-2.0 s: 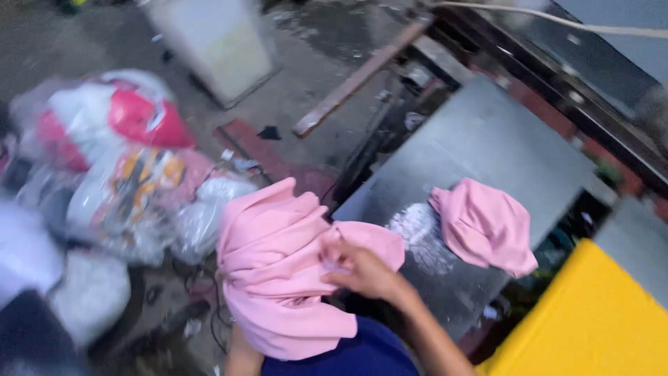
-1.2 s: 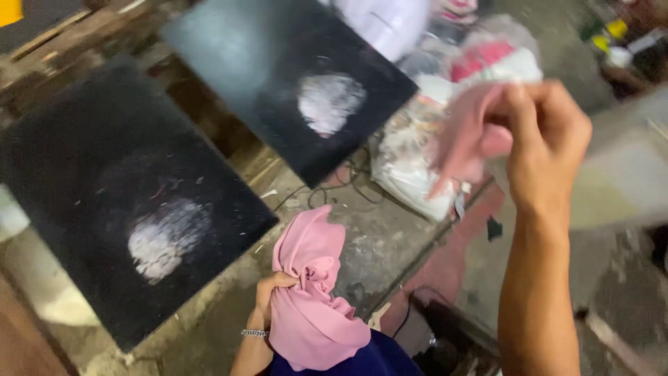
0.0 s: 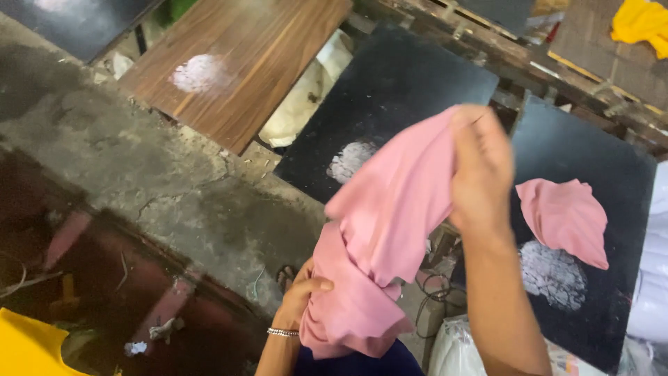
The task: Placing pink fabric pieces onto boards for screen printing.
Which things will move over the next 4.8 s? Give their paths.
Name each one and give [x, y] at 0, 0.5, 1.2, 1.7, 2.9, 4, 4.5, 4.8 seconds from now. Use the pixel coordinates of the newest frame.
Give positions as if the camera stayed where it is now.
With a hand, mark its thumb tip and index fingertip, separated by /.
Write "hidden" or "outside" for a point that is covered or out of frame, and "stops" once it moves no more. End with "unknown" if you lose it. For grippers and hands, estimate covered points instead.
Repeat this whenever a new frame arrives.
bundle of pink fabric pieces: [348, 308] [240, 266] [114, 248] [20, 113] outside hidden hidden hidden
pink fabric piece: [402, 193] [399, 124] [374, 133] stops
pink fabric piece: hidden hidden [267, 121] [274, 90] stops
left hand: [329, 287]/[337, 259] [223, 240]/[233, 236] [88, 230]/[93, 225] [8, 109]/[20, 100] outside [23, 62]/[37, 68] [157, 104]/[165, 104] [222, 169]/[229, 176]
right hand: [461, 119]/[453, 124] [334, 168]/[334, 140] [174, 28]/[169, 19] [9, 100]/[20, 99] outside [49, 143]/[55, 142] [141, 274]/[154, 275] [236, 326]/[245, 328]

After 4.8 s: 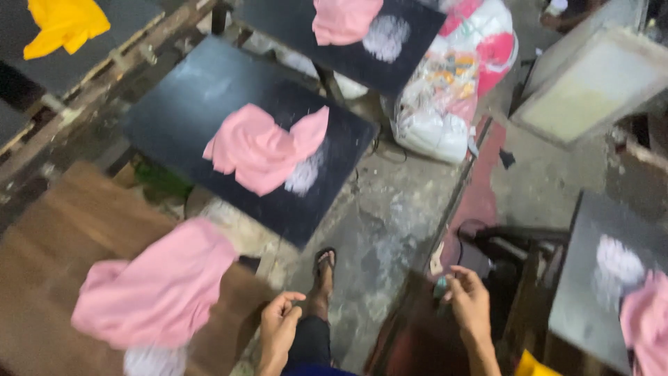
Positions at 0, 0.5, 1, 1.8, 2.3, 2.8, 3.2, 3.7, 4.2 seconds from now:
pink fabric piece: [344, 19] [344, 19] [336, 22] [418, 20] [411, 47] [424, 55] [430, 46] [450, 21] outside
left hand: [296, 309]/[304, 299] [330, 120]/[325, 114] [374, 50]/[366, 56] [427, 28]/[416, 32] [433, 57]/[435, 66] [469, 50]/[450, 54] [450, 62]/[437, 65] [446, 28]/[422, 40] [420, 11]/[388, 21]
right hand: [448, 277]/[449, 269] [416, 91]/[416, 92] [366, 12]/[367, 9] outside [436, 13]/[435, 18] [448, 53]/[441, 65] [469, 17]/[456, 27] outside outside

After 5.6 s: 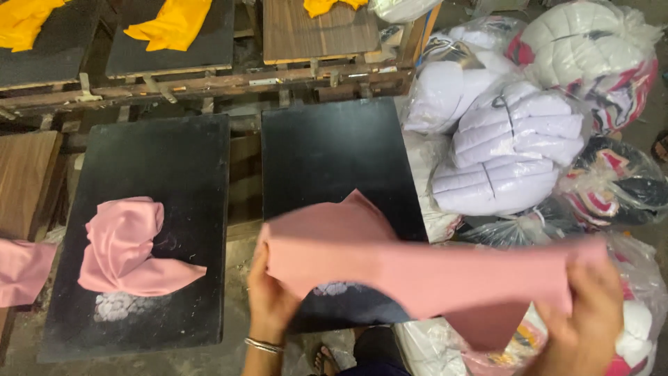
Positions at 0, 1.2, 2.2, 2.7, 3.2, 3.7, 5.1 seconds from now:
pink fabric piece: [407, 266] [338, 183] [348, 242] [346, 235] [344, 238] [346, 245] [344, 254]
left hand: [272, 239]/[278, 222] [258, 257]/[250, 246] [268, 343]/[259, 327] [270, 223]/[260, 220] [241, 168]/[243, 169] [257, 163]/[256, 165] [265, 205]/[257, 198]
right hand: [556, 284]/[560, 252] [440, 232]/[435, 229] [458, 302]/[456, 305] [412, 195]/[414, 211] [418, 141]/[418, 145] [415, 146]/[416, 152] [411, 168]/[425, 165]

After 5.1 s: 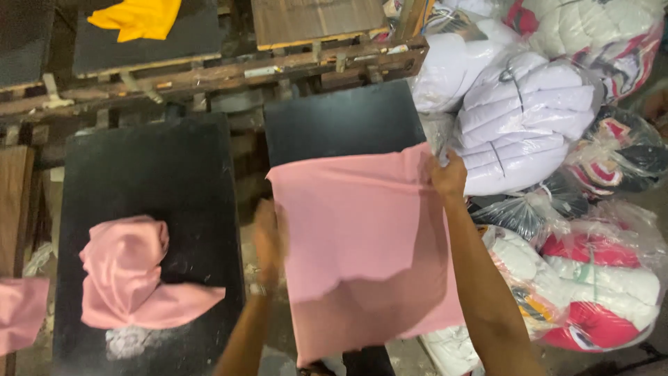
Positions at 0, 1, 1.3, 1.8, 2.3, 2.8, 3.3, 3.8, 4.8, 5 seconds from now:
pink fabric piece: [363, 251] [367, 225] [370, 234] stops
pink fabric piece: [134, 277] [134, 277] [134, 277] [126, 273] [101, 330] [99, 345] [105, 341] outside [47, 152] [91, 86]
left hand: [284, 214]/[273, 205] [384, 300]/[376, 265] outside/[331, 359] [116, 292]/[105, 293] [114, 352]/[129, 332] outside/[83, 355] outside outside outside [50, 148]/[61, 144]
right hand: [430, 155]/[444, 151] [403, 244]/[442, 230] [402, 315]/[448, 317] [174, 309]/[180, 305] outside outside outside outside [150, 120]/[154, 101] [119, 105]/[101, 85]

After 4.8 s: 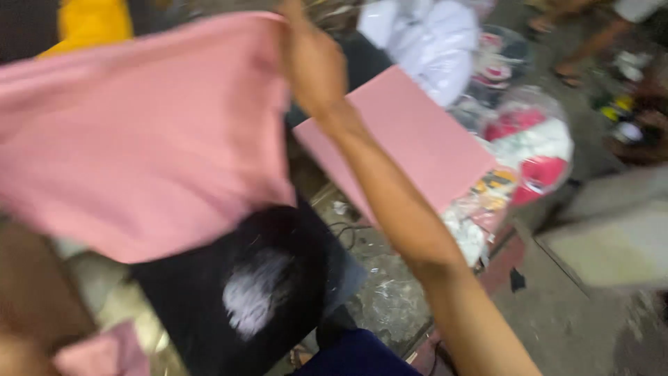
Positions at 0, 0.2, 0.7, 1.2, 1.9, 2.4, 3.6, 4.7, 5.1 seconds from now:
pink fabric piece: [146, 141] [156, 73] [173, 181] [205, 196] [242, 256] [247, 247] [257, 259] [265, 246] [265, 246]
left hand: [22, 139]/[40, 136] [85, 181]/[94, 174] [135, 300]/[141, 284] [166, 320]/[146, 316] outside outside [101, 238]/[103, 242] outside/[290, 369] outside
right hand: [285, 39]/[285, 22] [279, 20]/[268, 4] [282, 159]/[289, 152] [319, 195]/[326, 191] [370, 257]/[374, 252] [366, 252]/[366, 248] [270, 129]/[274, 130] [316, 301]/[338, 275] outside

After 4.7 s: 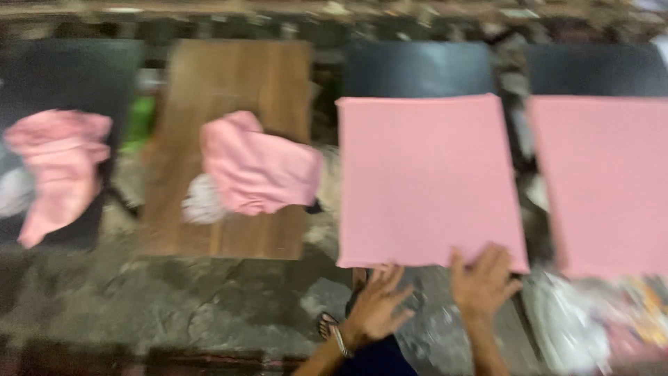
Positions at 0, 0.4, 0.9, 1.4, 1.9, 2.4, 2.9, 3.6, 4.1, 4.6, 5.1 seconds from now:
pink fabric piece: [259, 167] [259, 167] [250, 157] [246, 178] [236, 218] [221, 251] [195, 264] [207, 248] [209, 261] [111, 134] [187, 208]
left hand: [407, 306]/[409, 277] [214, 209]/[210, 206] [215, 175]/[210, 185] [208, 183]/[217, 180] [172, 221]/[173, 217] [138, 247]/[163, 236] [93, 219]/[126, 214] [90, 226]/[92, 216] [155, 237]/[176, 242] outside [119, 264]/[131, 266]
right hand: [457, 249]/[496, 242] [340, 237]/[339, 230] [228, 177]/[217, 193] [222, 188]/[231, 182] [241, 272]/[245, 252] [198, 302]/[206, 294] [199, 364]/[211, 337] [193, 324]/[211, 263] [160, 308]/[168, 302] [200, 182]/[204, 166] [151, 281]/[162, 269]

